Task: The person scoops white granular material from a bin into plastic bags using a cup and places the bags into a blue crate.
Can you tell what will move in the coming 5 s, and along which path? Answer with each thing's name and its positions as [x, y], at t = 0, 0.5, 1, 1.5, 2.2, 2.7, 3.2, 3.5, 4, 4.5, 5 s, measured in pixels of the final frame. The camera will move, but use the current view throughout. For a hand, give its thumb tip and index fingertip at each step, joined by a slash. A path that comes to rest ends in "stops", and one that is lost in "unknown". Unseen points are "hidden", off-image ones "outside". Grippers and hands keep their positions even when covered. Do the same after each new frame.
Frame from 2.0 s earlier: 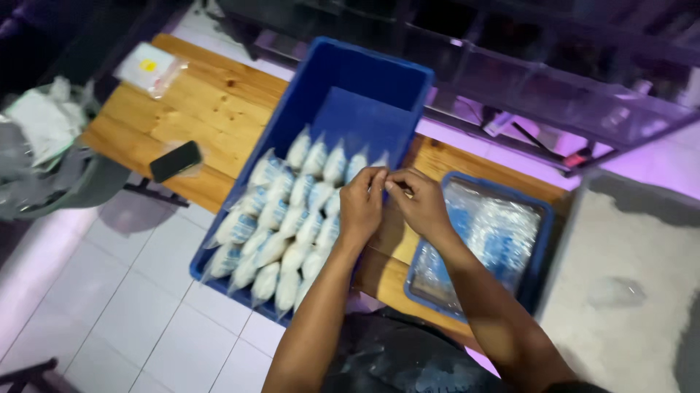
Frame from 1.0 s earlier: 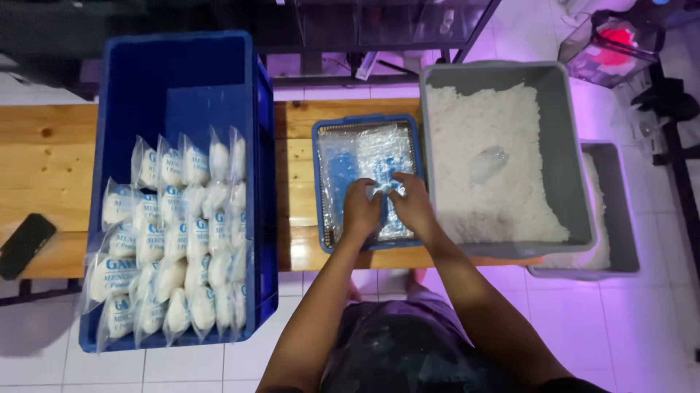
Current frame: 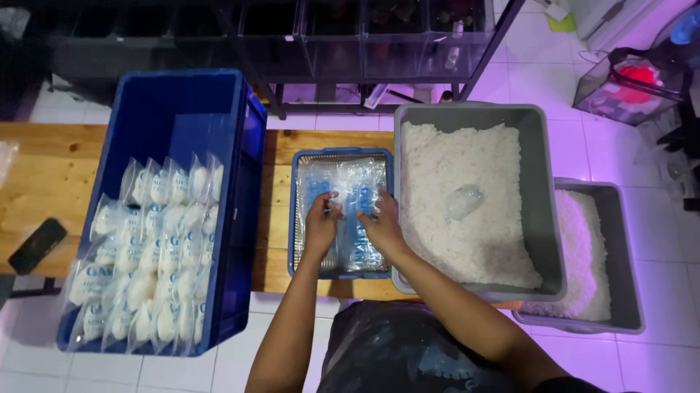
clear plastic bag with blue print: [357, 213] [398, 198] [505, 198] [503, 207] [466, 188] [467, 204] [487, 211] [467, 218] [451, 218] [443, 211] [441, 215]
clear plastic cup: [464, 201] [464, 201] [464, 201] [464, 201] [464, 201] [464, 201] [464, 201] [464, 201] [464, 201] [467, 174] [443, 142]
left hand: [338, 205]/[336, 194] [388, 180]/[390, 171] [508, 204]/[502, 146] [518, 228]/[520, 165] [460, 193]/[453, 199] [464, 207]/[454, 206] [488, 245]/[486, 179] [467, 239]/[467, 185] [460, 233]/[449, 194] [468, 224]/[445, 186] [467, 229]/[443, 190]
right hand: [358, 211]/[382, 189] [436, 171]/[428, 170] [537, 181]/[529, 177] [520, 196]/[512, 192] [464, 205]/[469, 202] [486, 208]/[475, 203] [488, 224]/[492, 193] [468, 235]/[466, 204] [469, 194]/[477, 182] [459, 180]/[467, 165] [445, 152]/[444, 129]

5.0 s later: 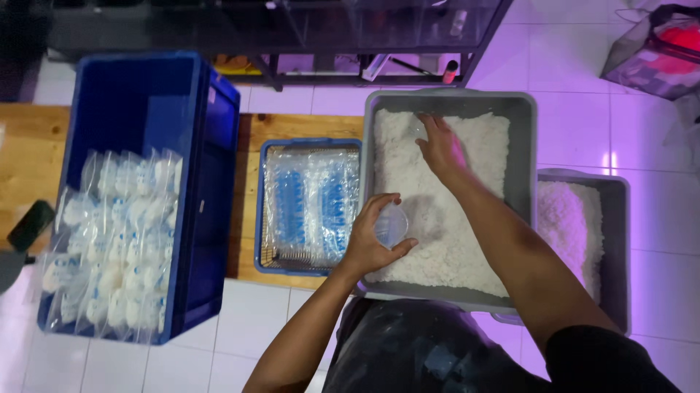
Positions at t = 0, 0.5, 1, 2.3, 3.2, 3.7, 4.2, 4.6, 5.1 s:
clear plastic bag with blue print: [390, 225] [381, 221] [401, 202] [413, 192] [443, 212] [448, 217] [468, 203] [462, 203] [466, 213]
clear plastic cup: [420, 130] [403, 193] [435, 203] [489, 146] [459, 239] [511, 215] [509, 206] [494, 206] [503, 195]
left hand: [417, 242]/[396, 197] [407, 236]/[384, 193] [423, 211]/[397, 174] [438, 201]/[402, 166] [465, 235]/[444, 187] [469, 236]/[449, 188] [479, 210]/[458, 178] [487, 217]/[460, 179] [486, 243]/[465, 186]
right hand: [420, 142]/[420, 116] [405, 204]/[393, 182] [442, 210]/[440, 183] [488, 163]/[490, 131] [460, 251]/[459, 235] [511, 226]/[527, 194] [500, 222]/[529, 184] [491, 228]/[487, 210] [509, 205]/[507, 181]

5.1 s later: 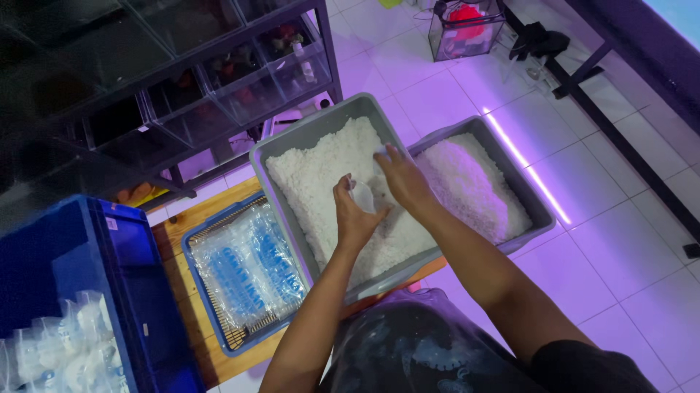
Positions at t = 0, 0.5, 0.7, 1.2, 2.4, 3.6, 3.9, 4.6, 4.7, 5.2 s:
clear plastic bag with blue print: [362, 196] [355, 200] [350, 202] [346, 206] [329, 205] [323, 229] [333, 219] [337, 212] [336, 215] [329, 229]
clear plastic cup: [382, 169] [389, 202] [392, 211] [386, 179] [341, 162] [370, 232] [367, 184] [342, 196] [341, 199] [351, 191]
left hand: [389, 210]/[349, 177] [382, 212]/[344, 180] [378, 213]/[341, 185] [367, 216]/[332, 191] [350, 207]/[310, 192] [344, 233]/[309, 212] [351, 225]/[315, 204] [358, 215]/[323, 198] [356, 216]/[322, 199] [345, 233]/[313, 213]
right hand: [391, 174]/[377, 158] [398, 204]/[386, 198] [400, 220]/[388, 202] [394, 180]/[393, 158] [353, 174]/[359, 147] [373, 235]/[363, 221] [370, 188]/[368, 163] [344, 213]/[334, 192] [344, 214]/[334, 198] [354, 204]/[351, 177]

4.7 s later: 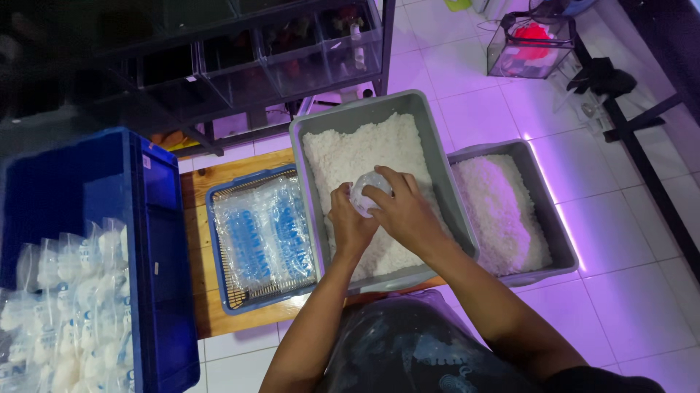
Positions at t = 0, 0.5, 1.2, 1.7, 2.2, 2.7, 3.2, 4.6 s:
clear plastic bag with blue print: [360, 204] [351, 217] [327, 224] [338, 221] [357, 214] [352, 216] [342, 221] [361, 212]
clear plastic cup: [371, 190] [380, 184] [364, 243] [376, 220] [374, 193] [360, 203] [375, 206] [378, 190]
left hand: [380, 210]/[351, 186] [365, 224]/[339, 198] [346, 230]/[315, 207] [355, 228]/[327, 202] [375, 223]/[343, 192] [374, 223]/[343, 194] [358, 231]/[330, 203] [377, 221]/[350, 192]
right hand: [370, 206]/[365, 187] [380, 198]/[384, 171] [357, 264]/[353, 239] [380, 220]/[378, 201] [374, 200]/[389, 172] [362, 219]/[356, 202] [379, 216]/[375, 190] [376, 201]/[387, 168]

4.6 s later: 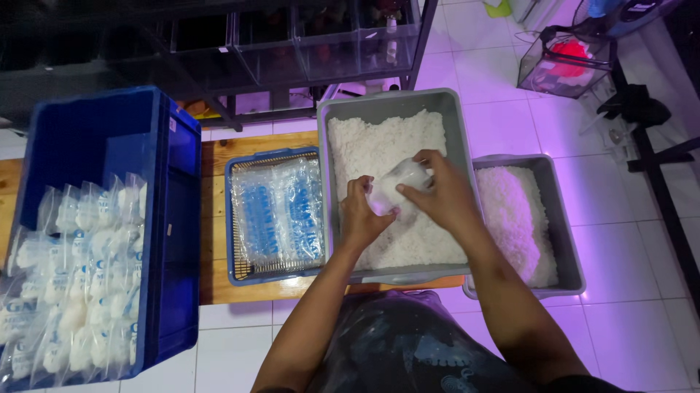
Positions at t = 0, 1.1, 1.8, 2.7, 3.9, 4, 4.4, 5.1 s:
clear plastic bag with blue print: [380, 202] [345, 198] [346, 203] [370, 205] [355, 213] [356, 213] [367, 211] [366, 210]
clear plastic cup: [402, 181] [373, 196] [374, 225] [387, 187] [398, 232] [400, 230] [417, 185] [378, 194]
left hand: [394, 213]/[371, 180] [363, 210]/[339, 177] [362, 209]/[338, 179] [386, 217]/[361, 184] [371, 224]/[347, 193] [372, 223]/[347, 193] [379, 222]/[354, 190] [383, 219]/[357, 187]
right hand: [400, 191]/[414, 160] [372, 205]/[378, 179] [381, 233]/[373, 209] [387, 199]/[390, 173] [398, 247]/[390, 227] [400, 243]/[393, 223] [413, 192]/[423, 170] [377, 209]/[376, 180]

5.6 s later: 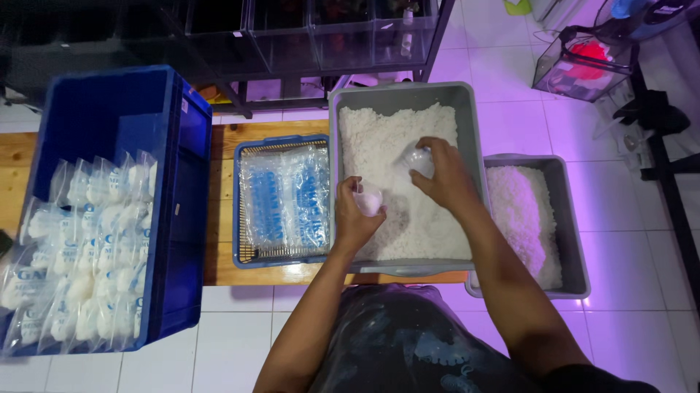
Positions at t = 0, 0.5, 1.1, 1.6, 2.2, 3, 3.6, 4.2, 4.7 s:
clear plastic bag with blue print: [369, 201] [366, 203] [365, 203] [375, 199] [370, 201] [353, 199] [360, 201] [373, 203] [373, 205]
clear plastic cup: [416, 163] [415, 229] [405, 228] [420, 174] [381, 187] [383, 202] [394, 230] [410, 177] [384, 182]
left hand: [382, 211]/[359, 179] [379, 213]/[356, 183] [380, 213]/[357, 182] [388, 211]/[366, 177] [389, 209]/[364, 179] [365, 204]/[343, 174] [372, 207]/[350, 178] [387, 215]/[363, 181] [388, 216]/[364, 180]
right hand: [416, 174]/[420, 147] [424, 239]/[407, 215] [402, 238]/[402, 218] [419, 183]/[432, 158] [380, 203]/[379, 172] [390, 215]/[388, 189] [392, 229]/[396, 212] [411, 179]/[425, 156] [378, 193]/[391, 163]

